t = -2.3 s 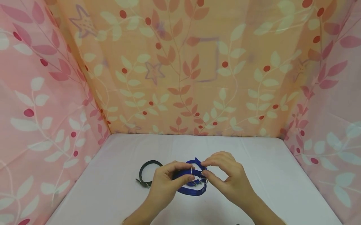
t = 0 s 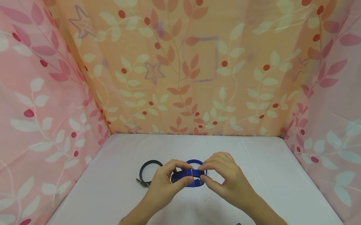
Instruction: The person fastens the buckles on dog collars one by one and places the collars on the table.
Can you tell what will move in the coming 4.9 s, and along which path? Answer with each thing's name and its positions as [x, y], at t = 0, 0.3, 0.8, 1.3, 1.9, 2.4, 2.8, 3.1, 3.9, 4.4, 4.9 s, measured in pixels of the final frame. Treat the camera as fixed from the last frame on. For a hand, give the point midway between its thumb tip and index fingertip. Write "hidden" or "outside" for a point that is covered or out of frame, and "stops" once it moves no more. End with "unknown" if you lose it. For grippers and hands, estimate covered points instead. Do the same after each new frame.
wide blue dog collar: [188, 178] [185, 173] [185, 170] [189, 168] [193, 167] [197, 162] [200, 161] [201, 158] stops
left hand: [192, 175] [184, 166] [177, 161] [178, 161] [175, 160] [176, 160] [180, 157] [182, 159] [184, 159] stops
right hand: [199, 175] [201, 172] [198, 175] [203, 171] [206, 168] [209, 166] [210, 165] [212, 166] [211, 161] [213, 156] [218, 156]

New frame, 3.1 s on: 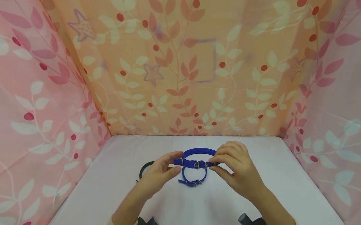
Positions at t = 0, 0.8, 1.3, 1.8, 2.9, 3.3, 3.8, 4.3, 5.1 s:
wide blue dog collar: [200, 159] [200, 159] [199, 157] [200, 156] [223, 162] [229, 165] [235, 165] [235, 168] [235, 171]
left hand: [181, 160] [183, 160] [183, 158] [185, 160] [211, 163] [219, 167] [226, 167] [226, 170] [226, 174]
right hand: [210, 166] [210, 161] [212, 157] [216, 156] [237, 165] [243, 167] [248, 168] [248, 171] [248, 174]

